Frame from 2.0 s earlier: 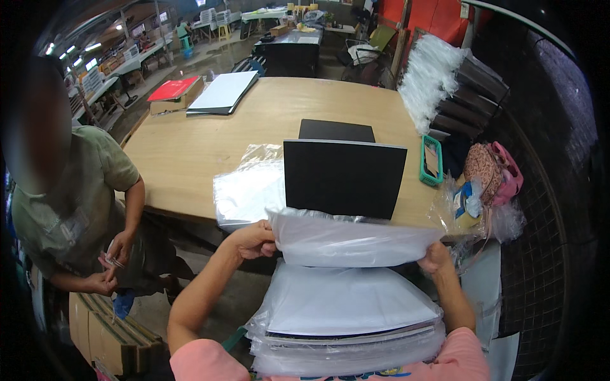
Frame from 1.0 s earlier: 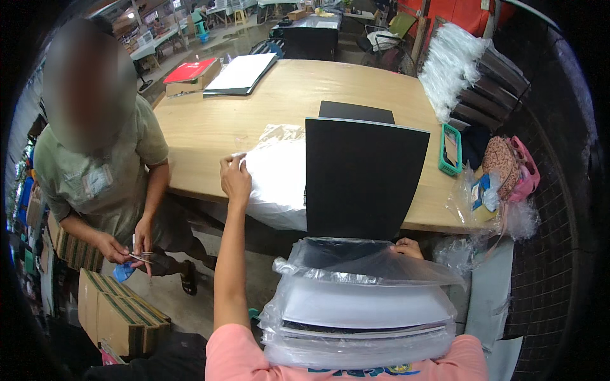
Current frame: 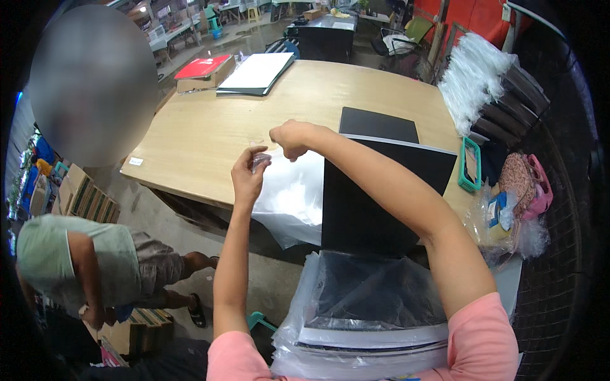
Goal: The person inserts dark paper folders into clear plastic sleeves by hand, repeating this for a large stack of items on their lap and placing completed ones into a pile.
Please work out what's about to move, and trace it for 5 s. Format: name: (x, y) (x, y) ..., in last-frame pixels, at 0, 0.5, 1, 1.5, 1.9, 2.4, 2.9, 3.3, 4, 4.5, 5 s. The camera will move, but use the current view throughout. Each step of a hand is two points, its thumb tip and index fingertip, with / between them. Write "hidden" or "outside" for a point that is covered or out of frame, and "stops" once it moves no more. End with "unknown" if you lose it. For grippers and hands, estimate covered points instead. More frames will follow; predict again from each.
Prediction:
black and white paper folder: (372, 205) (372, 205) (372, 205) (372, 205) (392, 202) (400, 238) (377, 287) (381, 302) stops
clear plastic sleeve: (289, 195) (288, 188) (358, 226) (416, 261) (424, 178) (409, 243) (378, 289) (381, 302) stops
clear plastic sleeve: hidden hidden (301, 190) (301, 190) (301, 190) (301, 190) (301, 190) (296, 215) (290, 199) (280, 202) (380, 272)
left hand: (269, 159)/(256, 140) (279, 153)/(284, 150) (271, 263)/(299, 237) (267, 214)/(327, 208) (329, 168)/(343, 140) (320, 223)/(324, 225) (314, 245)/(314, 251) (264, 171)/(262, 165) (277, 150)/(274, 152) (294, 205)/(296, 220) (276, 249)/(306, 229)
right hand: (294, 153)/(284, 143) (289, 131)/(285, 132) (427, 233)/(417, 247) (486, 283)/(463, 290) (465, 177)/(462, 161) (465, 235)/(452, 233) (413, 262)/(412, 265) (415, 265)/(419, 267) (296, 145)/(291, 140) (280, 180)/(278, 178) (463, 277)/(448, 288)

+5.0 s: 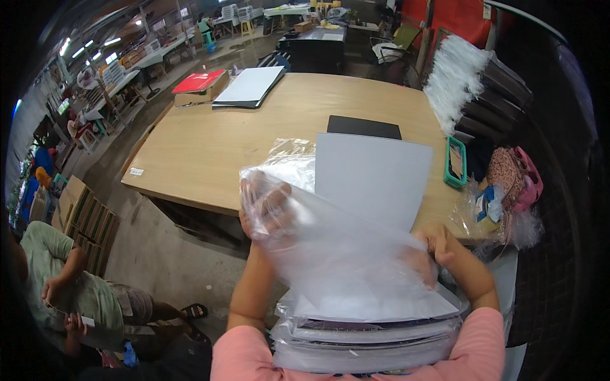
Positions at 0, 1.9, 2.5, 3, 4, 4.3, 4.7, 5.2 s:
black and white paper folder: (372, 186) (379, 260) (367, 283) stops
clear plastic sleeve: (338, 238) (384, 260) (367, 283) stops
clear plastic sleeve: hidden (279, 198) (283, 201) (280, 202) (274, 196) (274, 197) (271, 201) (337, 227)
left hand: (261, 235)/(285, 216) (307, 249)/(306, 253) (250, 175)/(250, 173) (256, 172)/(251, 167) (263, 152)/(254, 136) (257, 149)/(263, 155) (268, 170)/(273, 177) (249, 230)/(265, 212)
right hand: (444, 261)/(430, 274) (407, 261)/(405, 259) (407, 259)/(412, 260) (318, 189)/(322, 179) (268, 140)/(266, 139) (267, 124)/(269, 126) (266, 157)/(268, 158) (394, 187)/(383, 209)

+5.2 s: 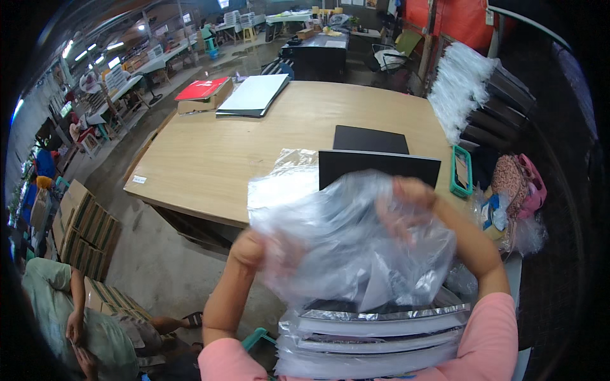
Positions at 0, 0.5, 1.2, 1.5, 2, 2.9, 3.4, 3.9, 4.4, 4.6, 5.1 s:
black and white paper folder: (379, 176) (379, 176) (391, 229) (388, 247) (369, 286) (363, 289) stops
clear plastic sleeve: (353, 243) (378, 236) (388, 225) (388, 248) (369, 286) (363, 289) stops
clear plastic sleeve: (281, 190) (281, 190) (281, 190) (281, 190) (281, 190) (291, 211) (282, 210) (281, 205) (269, 212) (302, 227) (405, 284)
left hand: (261, 244)/(277, 226) (251, 199)/(293, 184) (324, 221)/(327, 222) (316, 242)/(318, 241) (313, 259)/(314, 267) (279, 176)/(269, 173) (276, 181)/(270, 170) (276, 176)/(270, 164) (263, 218)/(278, 224) (292, 261)/(305, 251) (327, 245)/(351, 238)
right hand: (409, 202)/(398, 224) (460, 259)/(451, 264) (460, 210)/(454, 206) (452, 241)/(439, 231) (408, 271)/(407, 273) (287, 174)/(283, 166) (285, 176)/(287, 174) (284, 173)/(281, 169) (278, 215)/(282, 230) (401, 226)/(390, 244) (446, 242)/(433, 256)

